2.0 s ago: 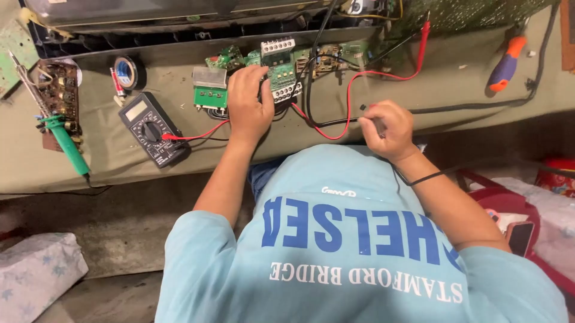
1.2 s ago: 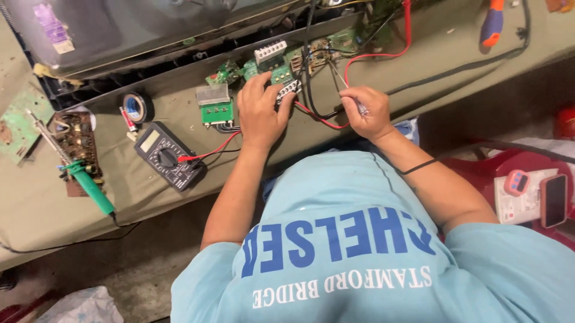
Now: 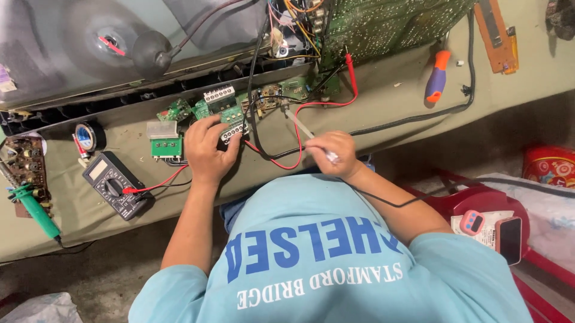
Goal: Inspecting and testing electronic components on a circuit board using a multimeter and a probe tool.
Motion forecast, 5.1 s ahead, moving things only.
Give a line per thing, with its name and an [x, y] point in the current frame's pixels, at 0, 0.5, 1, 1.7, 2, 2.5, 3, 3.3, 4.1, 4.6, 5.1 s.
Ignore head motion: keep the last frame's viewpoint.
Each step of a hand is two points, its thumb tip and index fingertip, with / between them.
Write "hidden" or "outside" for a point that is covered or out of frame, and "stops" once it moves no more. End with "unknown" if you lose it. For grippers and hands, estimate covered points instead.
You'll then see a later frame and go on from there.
long narrow green circuit board: [277, 95] [277, 95] [277, 95] [277, 95] [286, 101] [284, 96] [284, 95] [285, 94] [298, 32] [248, 70] [270, 70]
clear-handled tester screwdriver: [314, 138] [325, 115] [307, 98] [313, 97] [315, 98] [313, 98] [316, 98] [317, 98] [325, 99] [320, 105] [322, 96]
left hand: [240, 132]/[227, 127] [296, 132]/[291, 121] [299, 137]/[296, 116] [300, 128]/[295, 117] [296, 92]/[292, 96] [300, 109]/[299, 84] [299, 120]/[295, 80] [297, 115]/[294, 86] [284, 62]/[277, 60] [210, 64]/[272, 41] [262, 72]/[281, 43]
right hand: [309, 147]/[304, 145] [320, 129]/[315, 122] [303, 120]/[296, 113] [301, 117]/[303, 110] [300, 119]/[304, 111] [303, 121]/[304, 113] [305, 120]/[304, 112] [305, 121]/[304, 113] [304, 124]/[307, 109] [294, 146]/[306, 108] [320, 116]/[313, 104]

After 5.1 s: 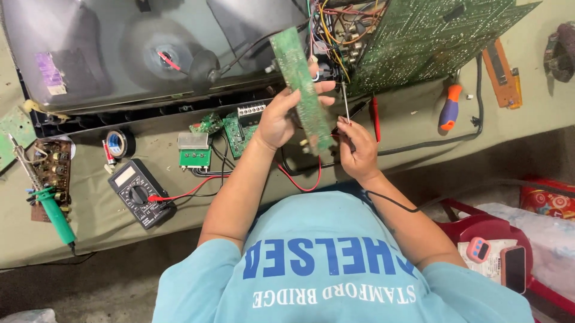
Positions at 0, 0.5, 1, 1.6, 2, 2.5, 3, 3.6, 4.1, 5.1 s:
long narrow green circuit board: [303, 91] [320, 95] [316, 96] [316, 85] stops
clear-handled tester screwdriver: [348, 117] [347, 118] [343, 124] [343, 118] [334, 113] [336, 112] stops
left hand: [300, 91]/[317, 67] [322, 89]/[324, 100] [326, 117]/[293, 89] [326, 122]/[308, 94] stops
right hand: [344, 135]/[339, 124] [350, 135]/[351, 118] [345, 134]/[346, 121] [346, 128]/[344, 113] [339, 127]/[337, 113] stops

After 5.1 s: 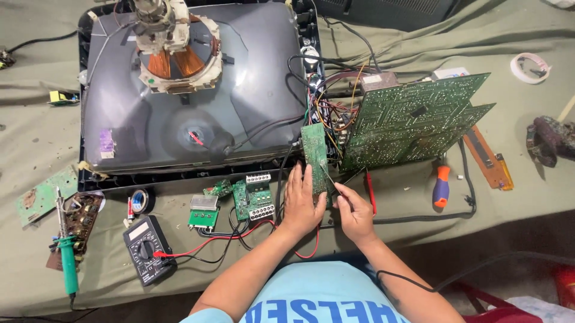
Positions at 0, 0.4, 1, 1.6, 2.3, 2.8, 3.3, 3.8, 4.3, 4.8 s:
clear-handled tester screwdriver: [336, 187] [339, 187] [346, 187] [342, 194] [335, 203] stops
right hand: [341, 197]/[333, 185] [345, 205]/[335, 193] [343, 186]/[333, 182] [339, 194]/[331, 193] [329, 209]/[324, 202] [330, 210]/[328, 205] stops

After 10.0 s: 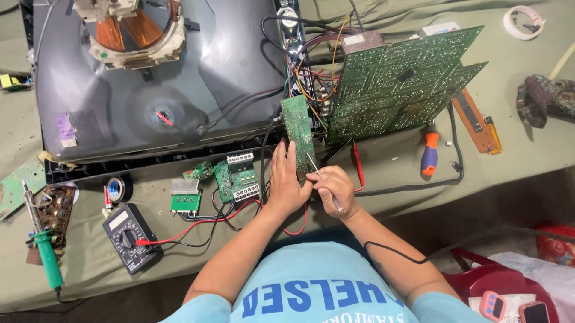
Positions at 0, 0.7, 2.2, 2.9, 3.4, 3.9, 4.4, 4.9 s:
clear-handled tester screwdriver: [323, 180] [322, 181] [322, 181] [322, 181] [324, 179] [334, 175] [333, 178] [330, 180]
right hand: [321, 191]/[314, 189] [319, 192]/[313, 189] [320, 190]/[313, 188] [320, 190]/[313, 189] [325, 187]/[313, 179] [344, 177]/[324, 176] [343, 183]/[323, 178] [340, 185]/[321, 180]

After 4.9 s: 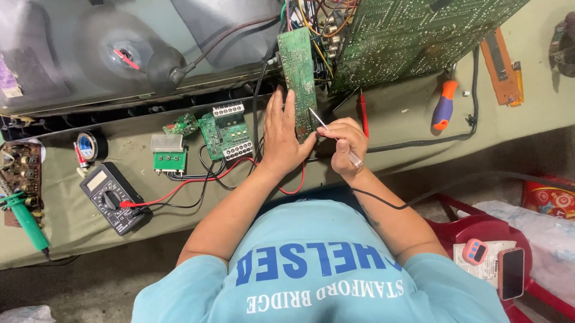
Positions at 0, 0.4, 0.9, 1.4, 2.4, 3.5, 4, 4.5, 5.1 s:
clear-handled tester screwdriver: [334, 136] [333, 138] [337, 139] [343, 135] [344, 137] [348, 131] [347, 133] [348, 132] [346, 138]
right hand: [345, 143]/[322, 137] [342, 145]/[322, 137] [345, 140]/[325, 138] [358, 126]/[332, 134] [358, 128]/[334, 137] [367, 118]/[341, 131] [363, 121]/[339, 132] [368, 118]/[343, 134] [361, 128]/[338, 137]

